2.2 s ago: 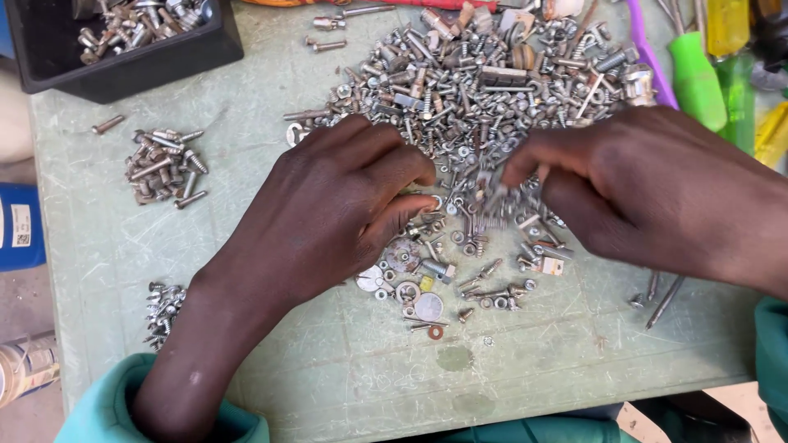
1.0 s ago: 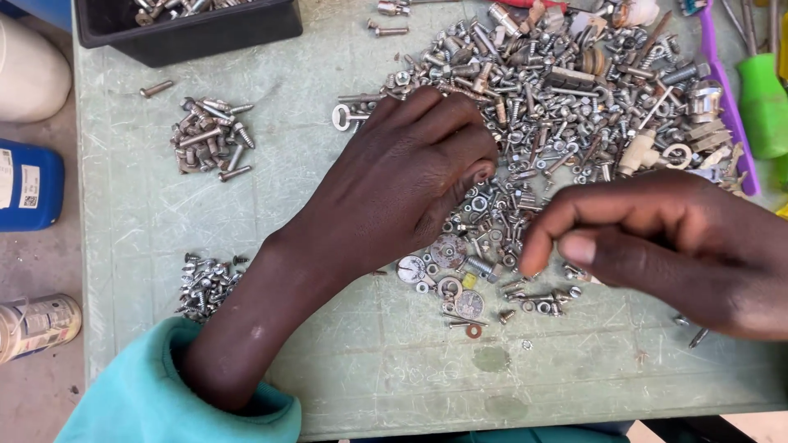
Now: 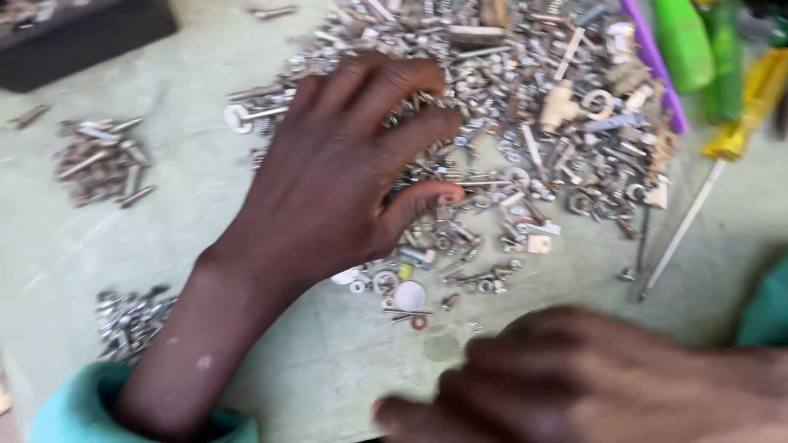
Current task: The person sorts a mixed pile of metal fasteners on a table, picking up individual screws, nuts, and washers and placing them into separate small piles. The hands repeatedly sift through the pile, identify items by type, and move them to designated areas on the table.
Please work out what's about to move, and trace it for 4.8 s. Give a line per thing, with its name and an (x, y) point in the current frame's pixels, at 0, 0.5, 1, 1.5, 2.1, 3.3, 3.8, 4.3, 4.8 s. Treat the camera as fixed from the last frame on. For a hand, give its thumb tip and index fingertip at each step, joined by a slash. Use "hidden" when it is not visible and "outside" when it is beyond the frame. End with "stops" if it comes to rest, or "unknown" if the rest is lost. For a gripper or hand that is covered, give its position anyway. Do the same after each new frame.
small metal plate with two holes: (538, 244) (538, 244) (538, 244) hidden hidden hidden (453, 156) (459, 158) (459, 158)
left hand: (466, 198)/(451, 134) (447, 179)/(415, 150) (436, 159)/(392, 135) (435, 178)/(404, 162) (520, 289)/(542, 229) (410, 179)/(394, 151) (358, 151)/(376, 147) (357, 152)/(377, 145) (353, 154)/(369, 150)
right hand: (453, 439)/(402, 400) (516, 262)/(529, 281) (591, 385)/(596, 383) (439, 303)/(509, 324) outside/(575, 125) (458, 189)/(448, 169) (501, 144)/(453, 182) (496, 153)/(469, 185) (485, 178)/(457, 216)

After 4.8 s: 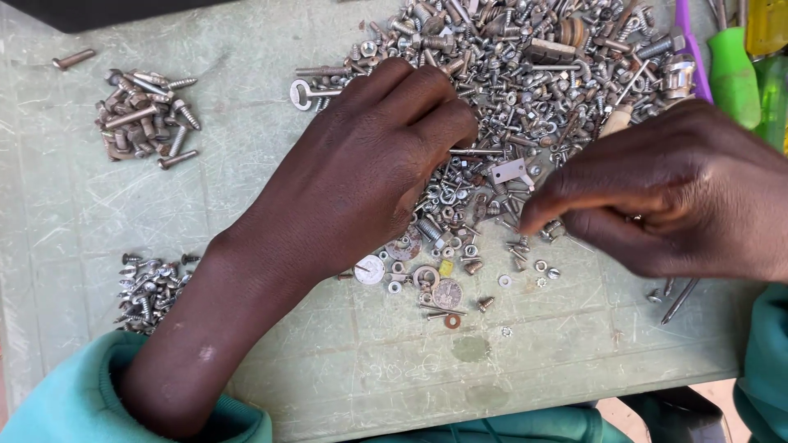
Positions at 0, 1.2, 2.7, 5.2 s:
left hand: (423, 155)/(446, 153) (494, 229)/(470, 211) outside/(779, 261) outside/(7, 259)
right hand: (552, 196)/(520, 228) (547, 220)/(535, 231) (566, 259)/(592, 269) unknown

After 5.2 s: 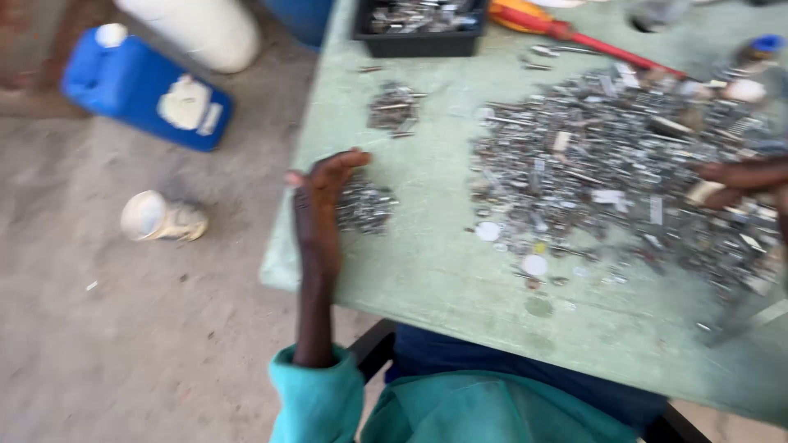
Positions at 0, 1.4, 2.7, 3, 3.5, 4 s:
left hand: (287, 180)/(356, 161) (522, 165)/(526, 147) (503, 154)/(524, 146) (516, 164)/(518, 153) (500, 154)/(504, 149) (508, 150)/(504, 150)

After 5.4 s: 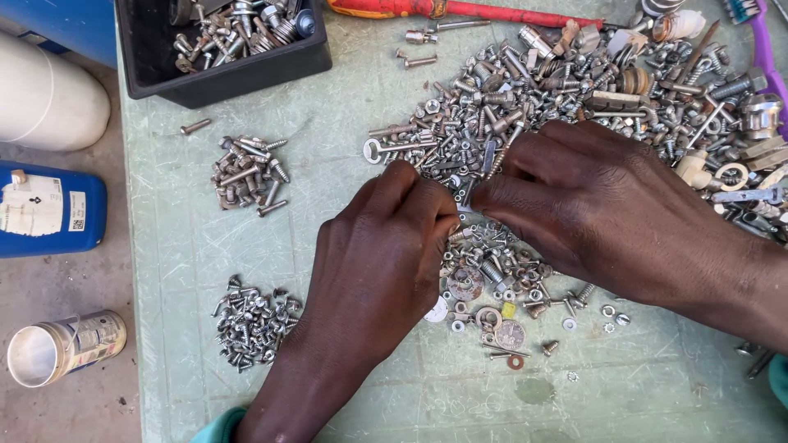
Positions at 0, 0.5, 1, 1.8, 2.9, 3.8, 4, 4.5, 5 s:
bunch of small silver screws: hidden hidden hidden hidden (622, 150) (622, 214) (621, 226) hidden hidden
left hand: (450, 221)/(444, 222) (504, 218)/(505, 207) (454, 210)/(462, 201) (452, 202)/(457, 198) (451, 226)/(443, 225) (507, 258)/(528, 241) (496, 263)/(513, 227) (493, 232)/(489, 216) (486, 234)/(482, 233)
right hand: (486, 212)/(489, 203) (548, 173)/(489, 211) (516, 201)/(506, 191) (534, 178)/(538, 193) (640, 130)/(598, 157) (542, 213)/(553, 225) (542, 215)/(544, 219) (543, 233)/(527, 224) (553, 229)/(528, 221)

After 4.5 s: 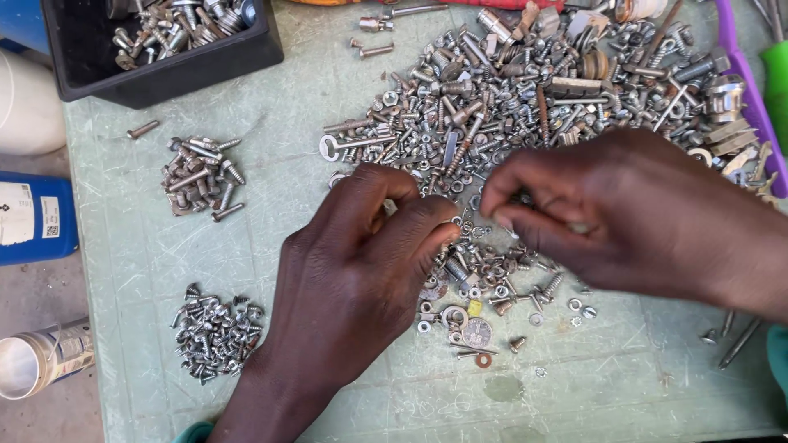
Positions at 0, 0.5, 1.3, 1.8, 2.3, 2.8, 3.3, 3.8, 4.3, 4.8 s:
left hand: (454, 226)/(448, 209) (446, 229)/(442, 227) (452, 235)/(446, 230) (453, 234)/(448, 228) (453, 234)/(442, 230) (452, 235)/(443, 231) (454, 236)/(442, 229) (387, 182)/(395, 179) (418, 201)/(421, 198) (433, 224)/(435, 217)
right hand: (511, 223)/(495, 215) (521, 218)/(496, 211) (519, 210)/(498, 202) (506, 226)/(501, 216) (504, 218)/(517, 230) (507, 211)/(500, 208) (539, 209)/(528, 208) (496, 243)/(485, 221) (593, 168)/(556, 185) (482, 239)/(469, 234)

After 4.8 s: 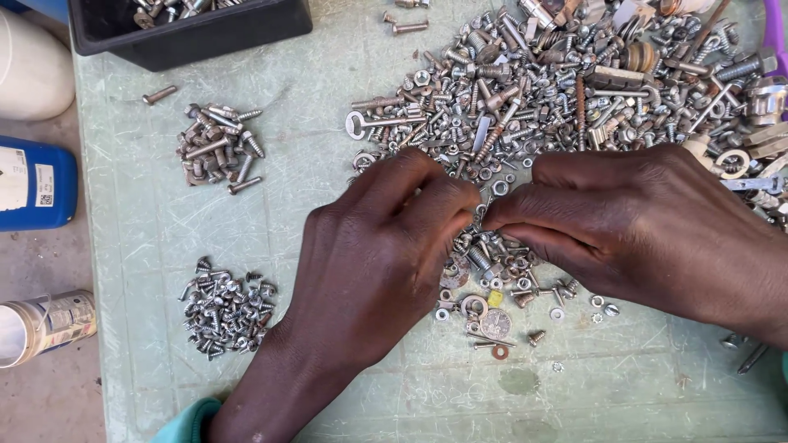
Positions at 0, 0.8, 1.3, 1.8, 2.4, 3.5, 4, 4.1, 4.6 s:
short silver screw: hidden hidden hidden hidden hidden (646, 366) (646, 366) (646, 366) (622, 372)
left hand: (465, 213)/(468, 206) (480, 235)/(472, 231) (459, 214)/(461, 209) (460, 239)/(468, 234) (427, 225)/(448, 222) (467, 217)/(446, 214) (440, 187)/(435, 201) (461, 204)/(454, 211) (471, 205)/(463, 217)
right hand: (511, 233)/(497, 227) (677, 137)/(618, 162) (494, 241)/(487, 229) (512, 228)/(499, 225) (504, 242)/(489, 234) (542, 186)/(540, 231) (601, 242)/(601, 262) (623, 321)/(629, 320) (642, 404)/(651, 363)

